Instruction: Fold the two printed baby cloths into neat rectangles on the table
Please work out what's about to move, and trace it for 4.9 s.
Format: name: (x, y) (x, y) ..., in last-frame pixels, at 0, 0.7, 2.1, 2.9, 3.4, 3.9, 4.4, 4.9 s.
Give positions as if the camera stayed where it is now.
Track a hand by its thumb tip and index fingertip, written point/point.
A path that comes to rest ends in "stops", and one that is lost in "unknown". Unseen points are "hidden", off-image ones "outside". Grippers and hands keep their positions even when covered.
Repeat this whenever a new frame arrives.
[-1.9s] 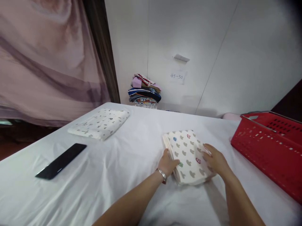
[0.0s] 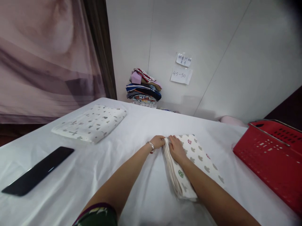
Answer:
cream mushroom-print baby cloth: (193, 163) (191, 162) (192, 162) (191, 162) (188, 162) (190, 161) (186, 163) (187, 165)
left hand: (164, 143)/(167, 140) (161, 140)/(164, 139) (172, 147)/(171, 139) (173, 155)/(171, 145) (171, 155)/(166, 146) (175, 157)/(165, 149) (168, 156)/(156, 146) (170, 158)/(158, 152)

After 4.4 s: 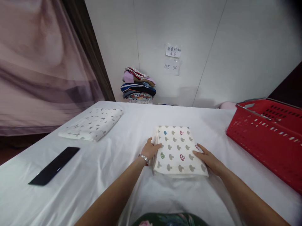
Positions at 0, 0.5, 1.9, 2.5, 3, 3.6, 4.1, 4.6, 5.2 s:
left hand: (161, 144)/(151, 138) (162, 146)/(154, 143) (161, 170)/(156, 161) (161, 170)/(156, 160) (161, 166)/(156, 160) (162, 168)/(156, 160) stops
right hand: (195, 150)/(197, 145) (197, 151)/(200, 145) (164, 173)/(163, 173) (166, 178)/(160, 171) (169, 177)/(160, 170) (170, 177)/(160, 169) (184, 144)/(182, 136) (175, 136)/(176, 128) (177, 144)/(177, 135)

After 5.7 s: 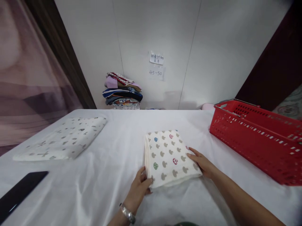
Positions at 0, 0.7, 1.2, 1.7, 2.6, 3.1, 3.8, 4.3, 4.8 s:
cream mushroom-print baby cloth: (169, 156) (170, 154) (169, 154) (170, 155) (170, 153) (168, 149) (158, 141) stops
left hand: (153, 177)/(146, 167) (148, 151)/(140, 152) (151, 137)/(142, 139) unknown
right hand: (188, 154)/(187, 148) (181, 139)/(184, 135) (174, 133)/(176, 129) (173, 134)/(173, 129) (172, 127)/(173, 121) (179, 135)/(182, 131) (179, 134)/(179, 132) (186, 141)/(185, 137) (184, 142)/(182, 136)

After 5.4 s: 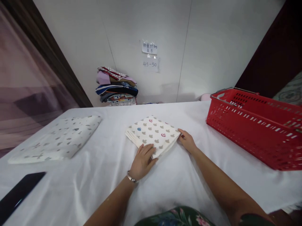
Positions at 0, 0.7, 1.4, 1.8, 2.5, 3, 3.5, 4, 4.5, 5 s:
left hand: (155, 158)/(157, 150) (153, 160)/(157, 152) (151, 157)/(155, 151) (153, 157)/(155, 152) (155, 161)/(155, 154) stops
right hand: (180, 137)/(177, 130) (176, 143)/(171, 136) (171, 150)/(171, 154) (166, 153)/(168, 157) (167, 148)/(169, 151) (172, 139)/(173, 141) (177, 136)/(178, 137) (179, 134)/(181, 136) (179, 138)/(180, 140) (163, 140)/(161, 136)

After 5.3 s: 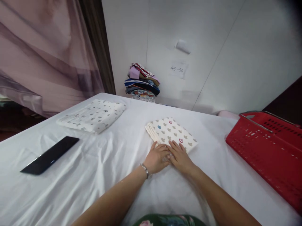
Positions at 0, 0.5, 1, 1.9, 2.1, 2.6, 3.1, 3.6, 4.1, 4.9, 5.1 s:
left hand: (170, 162)/(172, 156) (163, 154)/(168, 150) (148, 128)/(148, 123) (147, 128)/(152, 123) (148, 127)/(152, 123) (149, 126)/(153, 123) (149, 127)/(151, 123) (151, 129)/(157, 125) (150, 133)/(155, 130) (164, 134)/(160, 127) (164, 134)/(161, 127)
right hand: (168, 155)/(166, 145) (166, 157)/(165, 145) (165, 161)/(165, 147) (166, 161)/(165, 147) (166, 161)/(165, 147) (166, 161)/(164, 147) (167, 158)/(164, 148) (167, 158)/(163, 149) (168, 158)/(163, 149) (166, 162)/(163, 149) (168, 144)/(165, 138)

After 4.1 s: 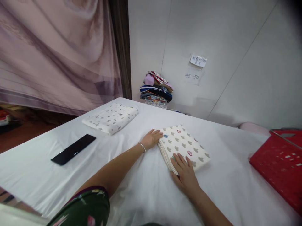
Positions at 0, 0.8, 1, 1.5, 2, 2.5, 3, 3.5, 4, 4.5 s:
cream mushroom-print baby cloth: (182, 148) (180, 147) (180, 146) (179, 147) (179, 147) (179, 147) (179, 154) (178, 155) (182, 156) (180, 157)
left hand: (158, 140)/(164, 137) (172, 143)/(169, 135) (172, 143)/(170, 135) (174, 139)/(170, 132) (170, 136)/(165, 129) (165, 134)/(160, 126) (164, 136)/(157, 128) (163, 147)/(157, 136) (165, 147)/(160, 137) (163, 162)/(158, 149)
right hand: (174, 171)/(170, 159) (172, 176)/(169, 159) (175, 155)/(172, 148) (175, 144)/(177, 137) (177, 143)/(177, 137) (194, 146)/(196, 142) (194, 162)/(195, 156) (190, 143)/(195, 140) (194, 146)/(200, 140) (177, 149)/(177, 141)

